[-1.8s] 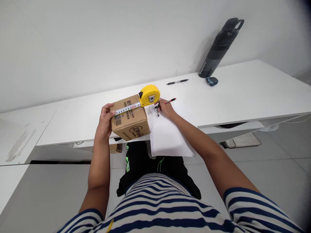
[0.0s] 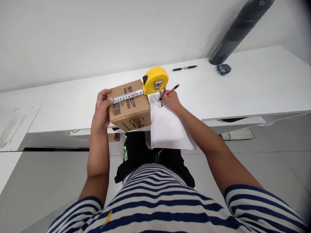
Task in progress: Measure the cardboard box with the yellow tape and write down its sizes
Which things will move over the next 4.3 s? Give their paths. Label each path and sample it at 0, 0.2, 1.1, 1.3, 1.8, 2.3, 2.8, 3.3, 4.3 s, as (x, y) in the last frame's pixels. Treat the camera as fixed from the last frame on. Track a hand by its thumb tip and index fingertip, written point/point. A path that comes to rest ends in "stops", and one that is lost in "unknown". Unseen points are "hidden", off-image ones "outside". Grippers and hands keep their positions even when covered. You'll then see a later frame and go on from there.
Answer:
small cardboard box: (129, 106) (129, 106) (129, 106) (129, 107) (127, 109) (126, 113) (118, 118) (118, 118) (112, 110)
yellow tape measure: (155, 80) (156, 80) (156, 80) (156, 80) (155, 81) (153, 84) (144, 116) (129, 128) (170, 99)
red pen: (171, 91) (171, 91) (172, 90) (172, 90) (164, 97) (154, 106) stops
left hand: (114, 99)/(110, 93) (114, 99)/(110, 92) (114, 99)/(110, 93) (114, 98)/(110, 92) (113, 100)/(109, 93) (110, 101)/(107, 95) (94, 87)/(98, 96) (132, 84)/(127, 93) (111, 124)/(94, 99)
right hand: (160, 91)/(161, 99) (159, 91)/(161, 99) (160, 90)/(161, 98) (161, 90)/(162, 98) (161, 91)/(161, 91) (155, 94)/(155, 71) (137, 128)/(140, 109) (115, 134)/(108, 119) (155, 108)/(182, 89)

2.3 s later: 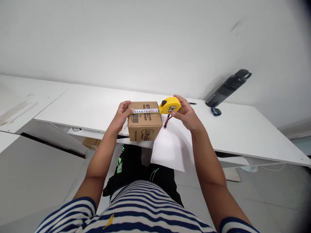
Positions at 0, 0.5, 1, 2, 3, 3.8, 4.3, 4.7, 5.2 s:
small cardboard box: (144, 121) (144, 122) (144, 122) (132, 116) (135, 120) (135, 120) (136, 119) stops
yellow tape measure: (170, 106) (163, 126) (144, 135) (183, 119) (169, 112) (164, 112) (164, 111) (162, 111) (160, 112)
red pen: (167, 121) (167, 121) (167, 121) (167, 121) (167, 121) (167, 121) (167, 121) (174, 111) (182, 117)
left hand: (132, 110)/(129, 104) (131, 96)/(128, 102) (152, 102)/(146, 107) (127, 128)/(119, 105) (117, 105)/(113, 113) (124, 107)/(122, 114) (123, 106)/(124, 113) (123, 106)/(124, 111) (123, 105)/(124, 109)
right hand: (171, 113)/(173, 98) (154, 134)/(163, 119) (136, 134)/(135, 121) (170, 123)/(193, 114) (166, 118)/(170, 105) (162, 119)/(166, 101) (173, 117)/(171, 112) (173, 114)/(170, 112) (167, 114)/(169, 121)

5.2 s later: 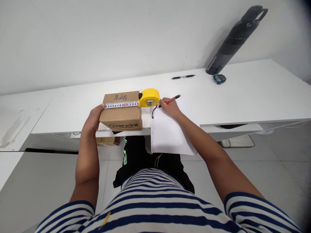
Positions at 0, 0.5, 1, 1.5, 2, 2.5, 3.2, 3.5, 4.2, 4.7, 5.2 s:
small cardboard box: (122, 111) (122, 111) (122, 111) (122, 111) (122, 111) (121, 113) (113, 119) (113, 119) (113, 119) (102, 109) (114, 123)
yellow tape measure: (149, 98) (151, 97) (151, 96) (151, 96) (151, 95) (152, 98) (147, 102) (129, 132) (129, 123) (159, 104) (109, 94)
red pen: (171, 100) (170, 101) (170, 100) (171, 101) (172, 100) (172, 101) (151, 118) stops
left hand: (104, 102)/(109, 105) (104, 103)/(109, 106) (104, 103)/(110, 106) (104, 103)/(109, 107) (104, 103)/(110, 106) (104, 103)/(110, 108) (100, 107)/(97, 113) (114, 84)/(115, 87) (118, 84)/(120, 88) (113, 122)/(100, 100) (105, 119)/(96, 102)
right hand: (158, 99)/(163, 105) (158, 101)/(162, 107) (160, 102)/(164, 107) (160, 101)/(165, 107) (161, 102)/(166, 107) (161, 102)/(165, 108) (148, 113)/(148, 96) (118, 144)/(119, 128) (121, 129)/(129, 105) (151, 112)/(172, 94) (107, 102)/(101, 82)

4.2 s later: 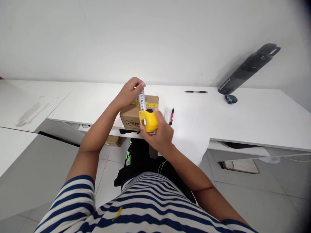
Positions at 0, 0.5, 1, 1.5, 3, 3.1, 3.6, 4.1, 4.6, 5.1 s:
small cardboard box: (137, 113) (127, 104) (136, 117) (138, 120) (141, 112) stops
yellow tape measure: (149, 120) (180, 108) (137, 92) (133, 98) (168, 105) (168, 105) (168, 105) (165, 104) (165, 104) (163, 106)
red pen: (172, 116) (172, 116) (172, 116) (172, 116) (172, 116) (172, 116) (172, 116) (172, 116) (194, 113) (185, 101)
white paper sheets: (186, 135) (186, 135) (186, 135) (186, 135) (186, 135) (186, 135) (186, 135) (186, 135) (186, 135) (182, 122)
left hand: (145, 84)/(145, 88) (132, 117)/(123, 96) (127, 113)/(120, 97) (130, 107)/(127, 99) (129, 105)/(128, 100) (130, 105)/(128, 100) (130, 105)/(128, 100) (129, 105)/(126, 98) stops
right hand: (141, 124)/(154, 103) (171, 114)/(192, 101) (135, 98)/(133, 80) (131, 104)/(126, 90) (165, 114)/(166, 95) (165, 114)/(166, 95) (166, 113)/(168, 95) (177, 110)/(172, 110) (177, 107)/(174, 116) (174, 97)/(174, 99)

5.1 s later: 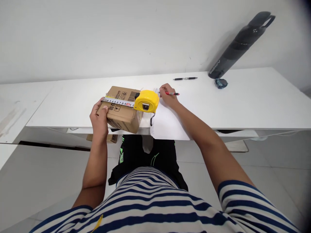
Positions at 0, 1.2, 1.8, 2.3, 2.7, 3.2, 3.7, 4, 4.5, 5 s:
small cardboard box: (122, 110) (124, 107) (123, 107) (120, 107) (121, 107) (117, 109) (111, 115) stops
yellow tape measure: (147, 102) (144, 104) (145, 101) (145, 97) (145, 97) (146, 97) (146, 99) (135, 106) (131, 138) (118, 128)
red pen: (170, 94) (171, 90) (171, 90) (172, 90) (173, 90) (168, 95) (162, 100) (157, 104) stops
left hand: (107, 106)/(104, 98) (105, 107)/(103, 99) (104, 108)/(101, 100) (103, 109)/(98, 101) (103, 110)/(99, 101) (104, 110)/(99, 101) (106, 111)/(100, 103) (107, 110)/(104, 106) (107, 96)/(106, 90) (117, 90)/(123, 91)
right hand: (160, 89)/(160, 92) (161, 91)/(168, 96) (162, 92)/(169, 95) (163, 92)/(169, 95) (164, 91)/(170, 96) (162, 92)/(162, 95) (150, 111)/(149, 86) (134, 116)/(132, 100) (122, 149)/(126, 138) (99, 140)/(103, 123)

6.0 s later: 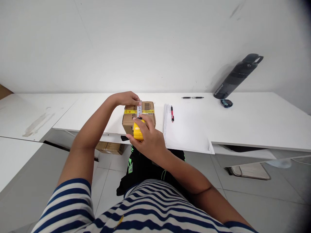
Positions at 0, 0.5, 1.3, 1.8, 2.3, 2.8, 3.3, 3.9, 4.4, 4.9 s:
small cardboard box: (139, 116) (139, 116) (139, 116) (139, 116) (139, 118) (134, 122) (132, 126) (138, 121) stops
yellow tape measure: (139, 129) (139, 130) (139, 129) (139, 129) (167, 115) (153, 113) (132, 103) (160, 105) (157, 104) (157, 103)
left hand: (141, 107)/(141, 108) (141, 106)/(140, 106) (141, 106)/(140, 105) (141, 105)/(141, 105) (131, 103)/(133, 102) (119, 126)/(116, 115) (121, 101)/(123, 111) (123, 111)/(119, 118) (124, 111)/(122, 119) (124, 113)/(122, 119)
right hand: (127, 134)/(131, 120) (127, 135)/(132, 121) (126, 135)/(131, 120) (127, 135)/(132, 120) (164, 121)/(172, 106) (150, 112)/(156, 101) (125, 112)/(127, 87) (159, 110)/(159, 98) (157, 110)/(154, 99) (157, 108)/(152, 98)

